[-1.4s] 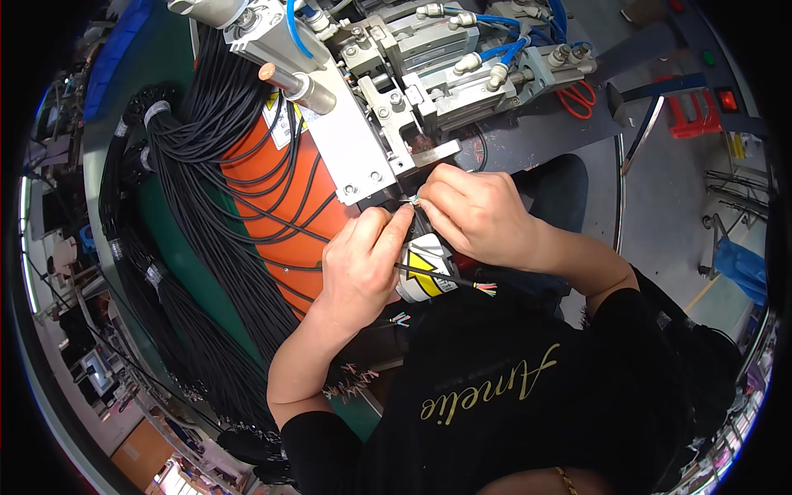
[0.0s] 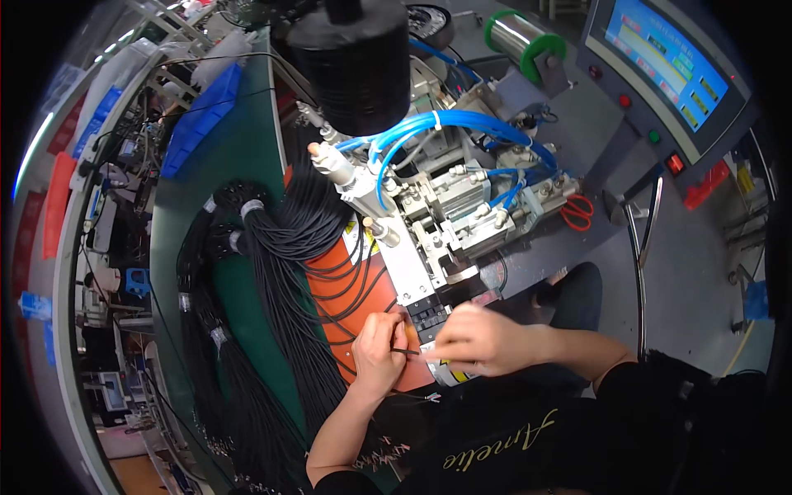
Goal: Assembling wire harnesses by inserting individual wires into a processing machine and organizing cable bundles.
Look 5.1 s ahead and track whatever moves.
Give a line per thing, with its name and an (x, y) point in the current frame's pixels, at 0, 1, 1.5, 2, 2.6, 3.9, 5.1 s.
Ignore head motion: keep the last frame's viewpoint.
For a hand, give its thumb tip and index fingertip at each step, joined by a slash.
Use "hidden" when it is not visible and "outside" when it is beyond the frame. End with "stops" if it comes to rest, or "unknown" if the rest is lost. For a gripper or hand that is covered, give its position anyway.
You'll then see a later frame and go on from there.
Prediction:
pair of black cables with colored wire tips: (371, 350) (380, 361) (378, 357) (382, 349) (388, 361) (390, 344) (380, 342)
bunch of black cables with metal connectors: (309, 217) (309, 217) (309, 217) (309, 217) (331, 186) (269, 160) (312, 182)
left hand: (402, 333)/(401, 316) (414, 391)/(408, 391) (433, 398)/(427, 396) (434, 437)/(434, 430) (328, 171)/(324, 156) (250, 124)/(245, 123) (267, 251)/(244, 262)
right hand: (448, 358)/(433, 349) (412, 373)/(409, 370) (416, 373)/(411, 370) (415, 371)/(412, 367) (416, 370)/(412, 366) (426, 377)/(419, 370) (414, 383)/(394, 375)

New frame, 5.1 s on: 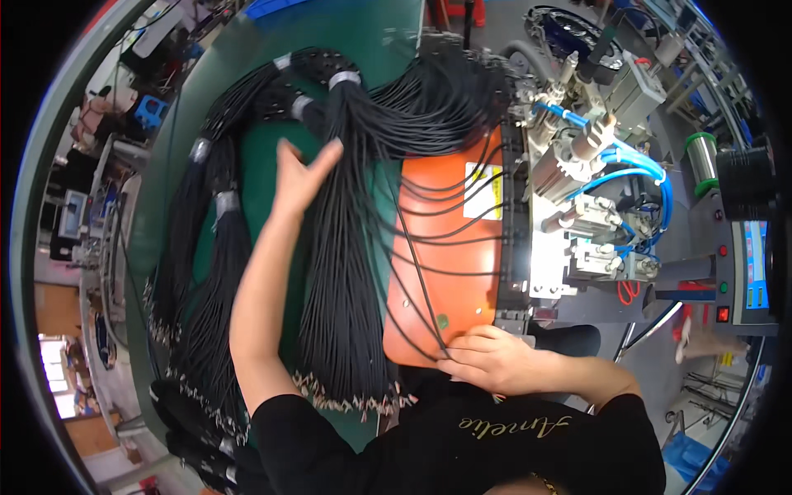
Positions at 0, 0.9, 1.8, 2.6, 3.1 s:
pair of black cables with colored wire tips: (423, 309) (397, 320) (397, 320) hidden hidden
taped black cable bundle with stripped ends: (343, 254) (351, 281) (366, 278) (389, 288) (369, 289)
left hand: (345, 145)/(300, 142) (351, 227)/(346, 216) (360, 216)/(368, 212) (377, 231)/(379, 229) (373, 260)/(357, 245)
right hand: (455, 372)/(440, 357) (346, 244)/(366, 226) (372, 233)/(374, 227) (393, 229)/(391, 221) (517, 342)/(501, 350)

